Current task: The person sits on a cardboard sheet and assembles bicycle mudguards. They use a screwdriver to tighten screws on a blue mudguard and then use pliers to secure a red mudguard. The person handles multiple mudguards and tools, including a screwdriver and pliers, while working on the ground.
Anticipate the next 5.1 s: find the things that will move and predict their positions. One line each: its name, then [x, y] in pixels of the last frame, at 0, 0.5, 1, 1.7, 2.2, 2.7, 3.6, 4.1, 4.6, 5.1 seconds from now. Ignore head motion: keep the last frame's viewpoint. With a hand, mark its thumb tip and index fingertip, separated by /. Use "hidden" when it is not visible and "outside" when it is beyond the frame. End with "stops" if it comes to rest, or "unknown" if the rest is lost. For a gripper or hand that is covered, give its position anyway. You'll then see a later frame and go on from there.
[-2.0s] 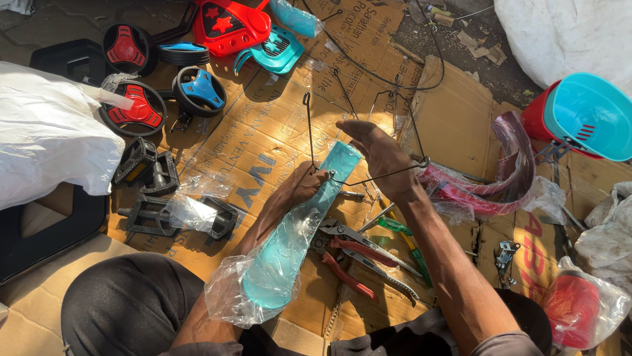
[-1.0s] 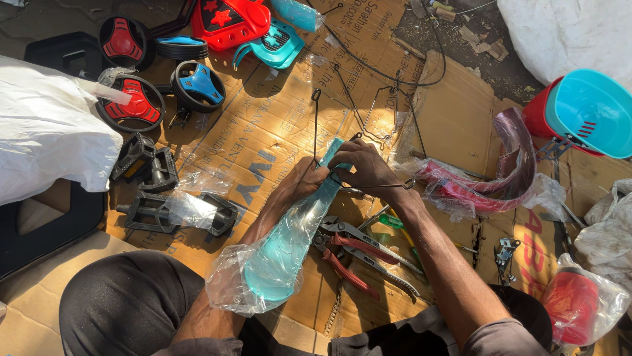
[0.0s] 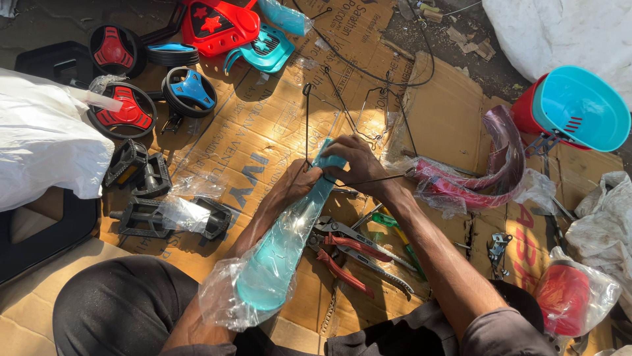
blue mudguard with wire stay: [290, 229] [377, 211] [379, 129] [334, 108] [336, 103] [325, 86] [330, 80] [333, 84] stops
green-handled screwdriver with yellow shaft: [391, 222] [391, 222] [391, 222] [393, 228] [466, 128] [404, 182] [384, 199] stops
left hand: [323, 190]/[323, 174] [360, 172]/[360, 166] [365, 148]/[340, 108] [347, 141]/[341, 120] [348, 134]/[344, 106] [341, 116]/[336, 93] [346, 107]/[340, 90] [349, 110]/[342, 96] [349, 111]/[342, 98] [349, 112]/[343, 102]
right hand: [327, 171]/[324, 157] [419, 105]/[401, 107] [380, 85]/[409, 76] [383, 214]/[368, 208] [488, 122]/[525, 123] [414, 224]/[417, 198] [392, 252]/[397, 222] [389, 257]/[397, 223] [392, 262]/[397, 228] [393, 254]/[399, 224]

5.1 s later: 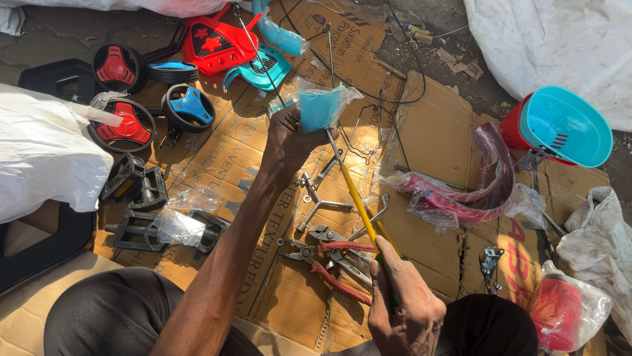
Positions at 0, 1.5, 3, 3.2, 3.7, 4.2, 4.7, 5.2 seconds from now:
blue mudguard with wire stay: [319, 109] [317, 116] [314, 116] [315, 112] [313, 117] [316, 119] [337, 177] [324, 185]
green-handled screwdriver with yellow shaft: [365, 218] [355, 221] [344, 222] [350, 212] [337, 218] [345, 222] [273, 283] [273, 283]
left hand: [335, 132]/[329, 122] [332, 144]/[323, 134] [330, 141]/[324, 128] [329, 141]/[322, 126] [328, 145]/[322, 134] [331, 148]/[325, 132] [358, 204]/[358, 183] [360, 222]/[362, 200]
right hand: [378, 267]/[383, 238] [364, 265]/[369, 246] [359, 267]/[354, 251] [366, 271]/[380, 243] [353, 272]/[365, 249] [364, 273]/[376, 264] [397, 166]/[374, 167] [324, 168]/[380, 121]

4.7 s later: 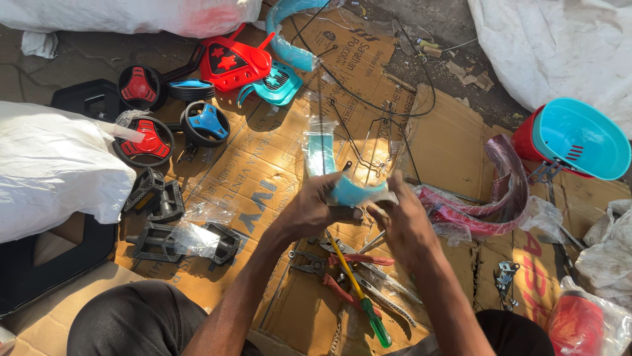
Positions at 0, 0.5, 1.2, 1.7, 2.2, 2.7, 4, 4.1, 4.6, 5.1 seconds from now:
blue mudguard with wire stay: [341, 188] [322, 199] [327, 172] [297, 150] [322, 209] [336, 251] [370, 102] [345, 82] outside [332, 114]
left hand: [362, 215]/[362, 194] [365, 232]/[367, 210] [345, 194]/[345, 173] [314, 165]/[312, 152] [248, 160]/[289, 129] [264, 154]/[309, 153] [316, 167]/[327, 175] [304, 163]/[329, 176] [309, 199]/[277, 174] [319, 200]/[286, 174]
right hand: [400, 176]/[378, 176] [328, 179]/[383, 130] [376, 142]/[395, 132] [281, 325]/[291, 303] [468, 212]/[410, 190] [320, 280]/[370, 267] [332, 166]/[354, 149] [308, 175]/[336, 153] [355, 77]/[361, 46] [322, 71]/[319, 35]

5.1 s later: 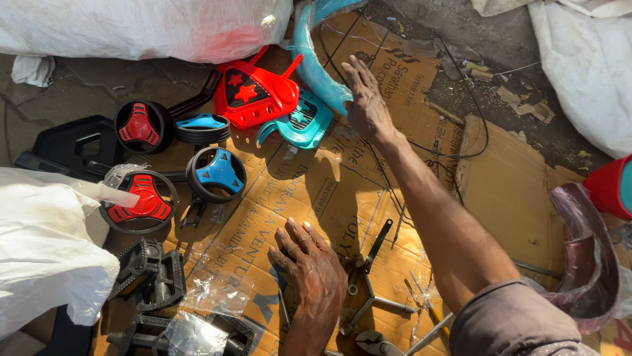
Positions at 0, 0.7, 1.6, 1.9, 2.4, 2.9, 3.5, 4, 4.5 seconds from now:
red mudguard in plastic wrap: [578, 272] [513, 282] [489, 350] outside outside outside outside outside outside
dark red mudguard in plastic wrap: [606, 272] [606, 272] [529, 281] [579, 306] outside [583, 343] [583, 351] stops
left hand: [344, 261]/[305, 229] [307, 246]/[268, 229] [358, 256]/[352, 264] [346, 247]/[352, 256] [346, 283]/[343, 237] [442, 340]/[437, 300] [414, 333]/[403, 267] [474, 327]/[460, 282] [492, 261]/[475, 165]
right hand: [347, 103]/[347, 61] [461, 278]/[470, 255] [435, 288]/[438, 288] [505, 343]/[509, 303] outside [461, 260]/[440, 245] [500, 338]/[473, 317] outside outside

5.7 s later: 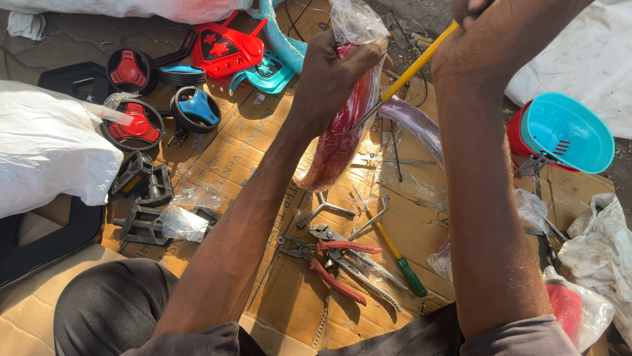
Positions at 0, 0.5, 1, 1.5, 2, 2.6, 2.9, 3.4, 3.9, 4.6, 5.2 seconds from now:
green-handled screwdriver with yellow shaft: [439, 42] [415, 54] [386, 68] [385, 63] [415, 53] [415, 70] [418, 62] [423, 55] [459, 90] [357, 225] [357, 225]
red mudguard in plastic wrap: [349, 119] [349, 119] [346, 120] [347, 111] [338, 105] [339, 107] [341, 99] [347, 100] [306, 85] [318, 105] [312, 110]
red-handled pliers: [322, 256] [322, 256] [322, 256] [322, 256] [322, 256] [322, 256] [322, 256] [322, 256] [322, 256] [308, 252] [337, 223]
left hand: [380, 48]/[385, 53] [385, 50]/[388, 56] [378, 44]/[382, 50] [379, 33]/[383, 40] [368, 24]/[370, 25] [365, 19]/[360, 19] [348, 99]/[359, 112] [367, 134]/[362, 137] [324, 104]/[332, 118] [329, 145]/[323, 147] [320, 144]/[306, 143]

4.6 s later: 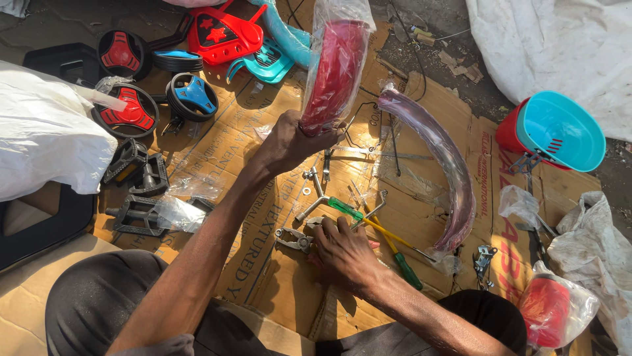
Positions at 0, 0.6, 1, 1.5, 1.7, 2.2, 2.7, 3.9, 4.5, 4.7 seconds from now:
red mudguard in plastic wrap: [328, 94] [321, 98] [332, 119] [335, 146] [334, 148] [325, 124] [328, 128] [347, 135] [328, 146] [301, 130]
red-handled pliers: [311, 244] [346, 220] [369, 203] [365, 206] [355, 209] [344, 199] [341, 202] [328, 258] stops
left hand: [338, 137]/[330, 138] [328, 134]/[313, 133] [333, 148]/[322, 136] [334, 163]/[318, 153] [330, 167]/[319, 155] [331, 150]/[308, 143] [330, 152]/[306, 149] [297, 94]/[267, 87] [328, 177]/[321, 176] [303, 167]/[284, 165]
right hand: [315, 264]/[322, 228] [349, 242]/[339, 231] [374, 216]/[358, 213] [374, 211]/[359, 212] [351, 220]/[348, 223] [337, 211]/[329, 205] [331, 207]/[326, 214] [416, 114]/[412, 110] [366, 112]/[356, 95] [354, 151]/[348, 143]

